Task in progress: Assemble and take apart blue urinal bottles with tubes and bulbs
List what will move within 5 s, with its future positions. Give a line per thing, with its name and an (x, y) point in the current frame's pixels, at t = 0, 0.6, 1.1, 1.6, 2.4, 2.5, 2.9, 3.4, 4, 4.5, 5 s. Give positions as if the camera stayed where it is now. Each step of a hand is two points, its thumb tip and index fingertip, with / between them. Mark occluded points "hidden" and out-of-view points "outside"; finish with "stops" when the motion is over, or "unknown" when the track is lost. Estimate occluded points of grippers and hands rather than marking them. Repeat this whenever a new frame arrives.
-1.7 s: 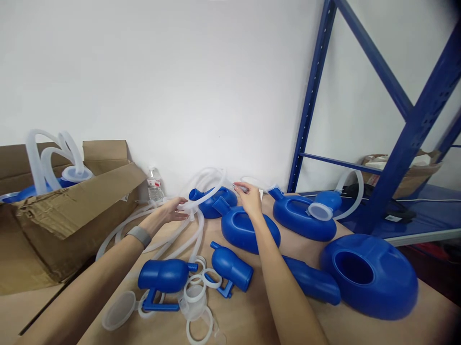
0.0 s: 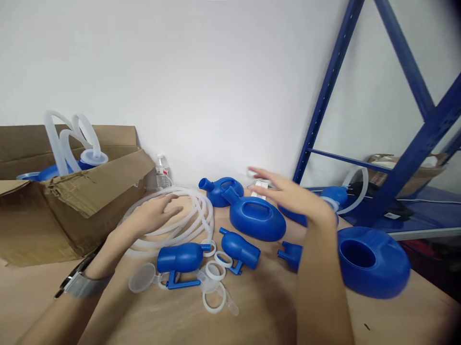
oval blue urinal bottle: (257, 218) (257, 218) (251, 213) (234, 203) (230, 197) stops
blue funnel cup with handle: (241, 249) (241, 249) (241, 249) (241, 249) (241, 249) (242, 253) (235, 229) (228, 229) (225, 228) stops
blue funnel cup with spout: (334, 196) (335, 196) (335, 197) (336, 197) (336, 197) (337, 198) (338, 198) (336, 199) (309, 207) (294, 208) (293, 207)
translucent round lid: (330, 203) (327, 204) (324, 205) (324, 206) (326, 206) (327, 207) (327, 206) (322, 208) (300, 208) (284, 208) (277, 212)
translucent tube with cap: (364, 176) (364, 176) (364, 176) (364, 176) (364, 176) (364, 176) (364, 176) (364, 176) (368, 177) (366, 186) (369, 187)
left hand: (180, 209)/(179, 201) (234, 244)/(237, 215) (243, 215)/(241, 195) (228, 203)/(224, 189) (244, 245)/(248, 227) (243, 271)/(251, 243) (234, 236)/(241, 220) (233, 228)/(239, 218) (311, 213)/(302, 200) (293, 210)/(279, 200) (269, 200)/(277, 206)

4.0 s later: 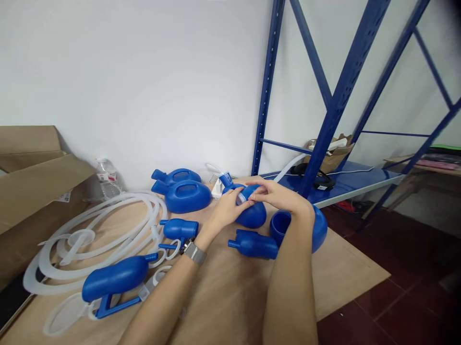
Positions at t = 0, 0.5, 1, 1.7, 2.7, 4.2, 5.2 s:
blue funnel cup with spout: (251, 194) (239, 197) (238, 197) (237, 199) (233, 195) (213, 199) (212, 202)
translucent round lid: (241, 196) (229, 199) (222, 204) (214, 223) (222, 225) hidden (143, 298)
white plastic ring: hidden hidden (230, 197) (232, 199) (230, 195) (211, 199) (188, 221)
translucent tube with cap: (294, 161) (295, 168) (297, 168) (299, 168) (295, 162) (280, 154) (278, 147)
left hand: (252, 199)/(247, 188) (239, 199)/(230, 191) (219, 192)/(229, 197) (229, 202)/(226, 206) (228, 212)/(232, 205) unknown
right hand: (252, 195)/(243, 184) (240, 209)/(233, 191) (239, 207)/(229, 189) (242, 209)/(232, 192) (240, 206)/(230, 188) (218, 205)/(214, 193) (220, 201)/(206, 195)

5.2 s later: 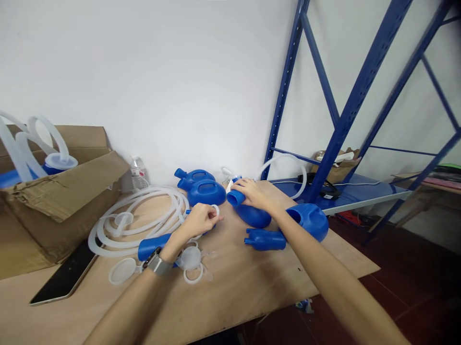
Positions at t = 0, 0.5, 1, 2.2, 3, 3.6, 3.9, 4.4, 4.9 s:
blue funnel cup with spout: (237, 196) (213, 221) (199, 251) (221, 247) (225, 242) (224, 235) (220, 240) (203, 231) (179, 222)
white plastic ring: (215, 211) (198, 233) hidden hidden hidden hidden hidden hidden (196, 234)
translucent tube with cap: (290, 156) (281, 167) (263, 175) (270, 174) (284, 172) (279, 172) (277, 168) (288, 169) (288, 179)
left hand: (222, 217)/(212, 223) (196, 241)/(196, 238) (215, 218)/(205, 226) (224, 211)/(218, 223) unknown
right hand: (238, 198)/(227, 192) (219, 219)/(209, 209) (200, 247)/(189, 252) (217, 243)/(226, 223) (230, 229)/(232, 220) (245, 188)/(242, 199) (251, 182)/(252, 191) (261, 187)/(256, 188) (242, 215)/(243, 206)

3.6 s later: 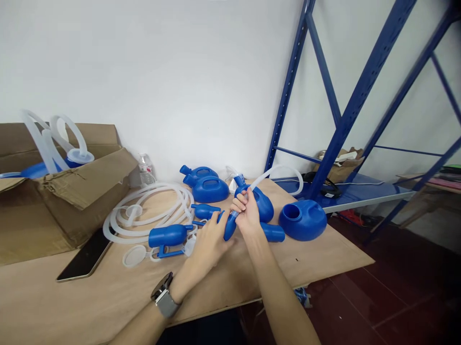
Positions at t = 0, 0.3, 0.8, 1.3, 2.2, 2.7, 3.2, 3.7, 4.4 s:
blue funnel cup with spout: (228, 225) (224, 229) (208, 222) (186, 214) (201, 207) (204, 202) (222, 216) (236, 225) (232, 222)
blue funnel cup with handle: (271, 233) (271, 233) (271, 233) (261, 231) (228, 213) (229, 207) stops
wide-mouthed round blue urinal: (303, 219) (303, 219) (303, 219) (303, 219) (303, 219) (303, 219) (303, 219) (303, 219) (295, 224)
translucent tube with cap: (279, 167) (278, 164) (289, 165) (289, 175) stops
left hand: (231, 240)/(231, 212) (236, 234)/(236, 217) (208, 236)/(209, 209) (187, 220)/(196, 202) (195, 214)/(208, 200) (197, 207)/(204, 191) (215, 224)/(227, 207) (234, 231)/(241, 215) (242, 232)/(244, 205)
right hand: (248, 183)/(245, 193) (253, 178)/(254, 186) (263, 183)/(258, 183) (245, 208)/(246, 200) (221, 224)/(213, 217) (207, 226)/(207, 220) (208, 233)/(205, 232) (289, 227)/(291, 214) (271, 216)/(279, 203)

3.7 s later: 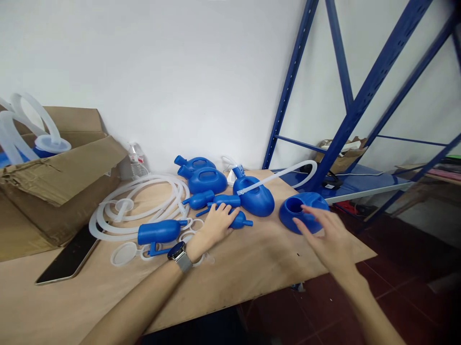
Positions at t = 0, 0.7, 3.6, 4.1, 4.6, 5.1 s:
translucent tube with cap: (295, 167) (295, 167) (215, 164) (214, 166) (214, 165) (215, 161)
left hand: (232, 226)/(240, 209) (241, 228)/(243, 198) (237, 177)/(234, 174) (237, 178)/(233, 176) (239, 176)/(236, 175) (220, 162)/(222, 160)
right hand: (292, 222)/(295, 208) (272, 211)/(281, 196) unknown

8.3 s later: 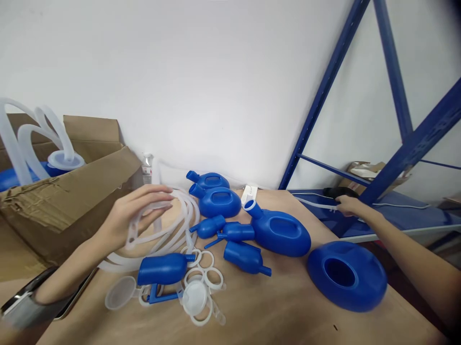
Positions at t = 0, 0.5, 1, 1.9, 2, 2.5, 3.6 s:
translucent tube with cap: (189, 172) (224, 154) (239, 149) (245, 161) (241, 174) (227, 164) (186, 151)
left hand: (164, 205)/(171, 201) (214, 197)/(224, 200) (227, 205)/(235, 204) (220, 209)/(231, 211) (208, 206)/(226, 207) (134, 234)/(141, 228) (128, 245)/(147, 228)
right hand: (340, 204)/(334, 201) (340, 196)/(336, 190) (328, 187)/(329, 189) (309, 198)/(311, 190) (312, 190)/(315, 181) (280, 184)/(282, 166) (142, 227)/(150, 202)

